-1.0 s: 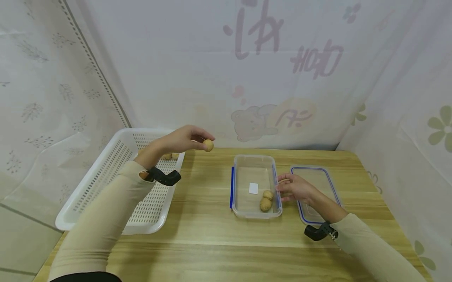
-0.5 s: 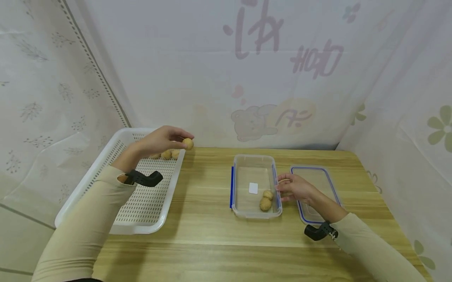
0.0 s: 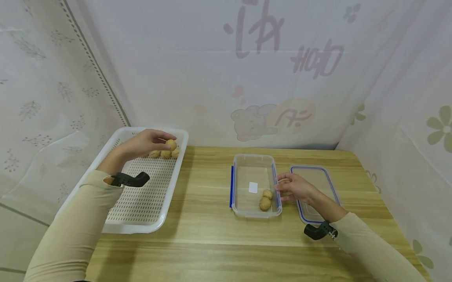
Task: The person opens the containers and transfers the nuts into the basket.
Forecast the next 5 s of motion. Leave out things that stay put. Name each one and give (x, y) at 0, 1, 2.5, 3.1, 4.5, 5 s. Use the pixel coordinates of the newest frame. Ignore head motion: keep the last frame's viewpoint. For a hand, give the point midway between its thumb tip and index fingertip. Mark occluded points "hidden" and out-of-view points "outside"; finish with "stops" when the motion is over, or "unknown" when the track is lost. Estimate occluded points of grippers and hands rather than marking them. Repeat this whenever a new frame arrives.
walnut: (171, 145) (166, 155) (174, 161) stops
left hand: (167, 143) (160, 154) (168, 161) (160, 148) (201, 148) (226, 155)

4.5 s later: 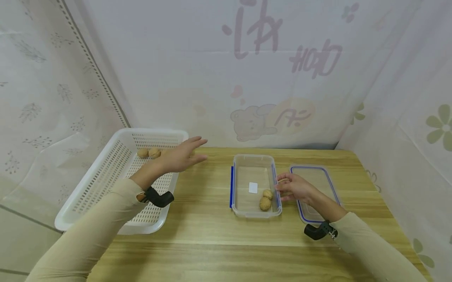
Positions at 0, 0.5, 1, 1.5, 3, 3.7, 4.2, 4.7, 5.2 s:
walnut: (268, 194) (268, 194) (268, 194) (268, 194) (268, 194) (268, 192) (265, 186) (259, 174) (247, 159)
left hand: (201, 148) (226, 155) (243, 164) (255, 172) (264, 195) (264, 194) (260, 189) (255, 177) (242, 161)

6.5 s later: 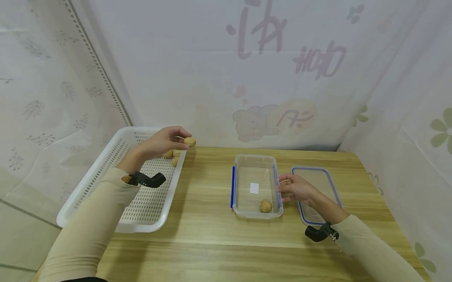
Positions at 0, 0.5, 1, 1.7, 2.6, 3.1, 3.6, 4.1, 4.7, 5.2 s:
walnut: (189, 141) (169, 147) (162, 158) (166, 162) stops
left hand: (183, 143) (162, 148) (156, 158) (159, 162) (154, 152) (149, 145) (162, 144) (183, 144) (215, 152) (237, 162)

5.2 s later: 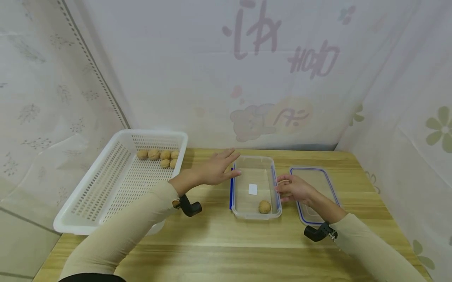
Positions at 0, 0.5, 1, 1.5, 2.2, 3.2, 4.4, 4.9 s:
walnut: (264, 207) (264, 207) (264, 207) (264, 207) (264, 207) (265, 207) (263, 185) (256, 171)
left hand: (235, 163) (254, 171) (262, 177) (263, 184) (263, 200) (263, 208) (260, 184) (252, 169)

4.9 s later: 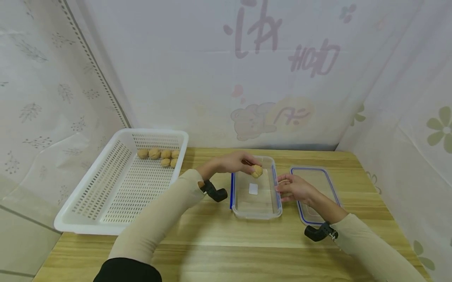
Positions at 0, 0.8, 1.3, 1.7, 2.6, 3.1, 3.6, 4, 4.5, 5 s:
walnut: (256, 171) (234, 157) (212, 150) (193, 148) (166, 149) (159, 155) (153, 160) (154, 162) (154, 161) hidden
left hand: (253, 169) (229, 155) (207, 148) (187, 146) (157, 147) (150, 153) (145, 159) stops

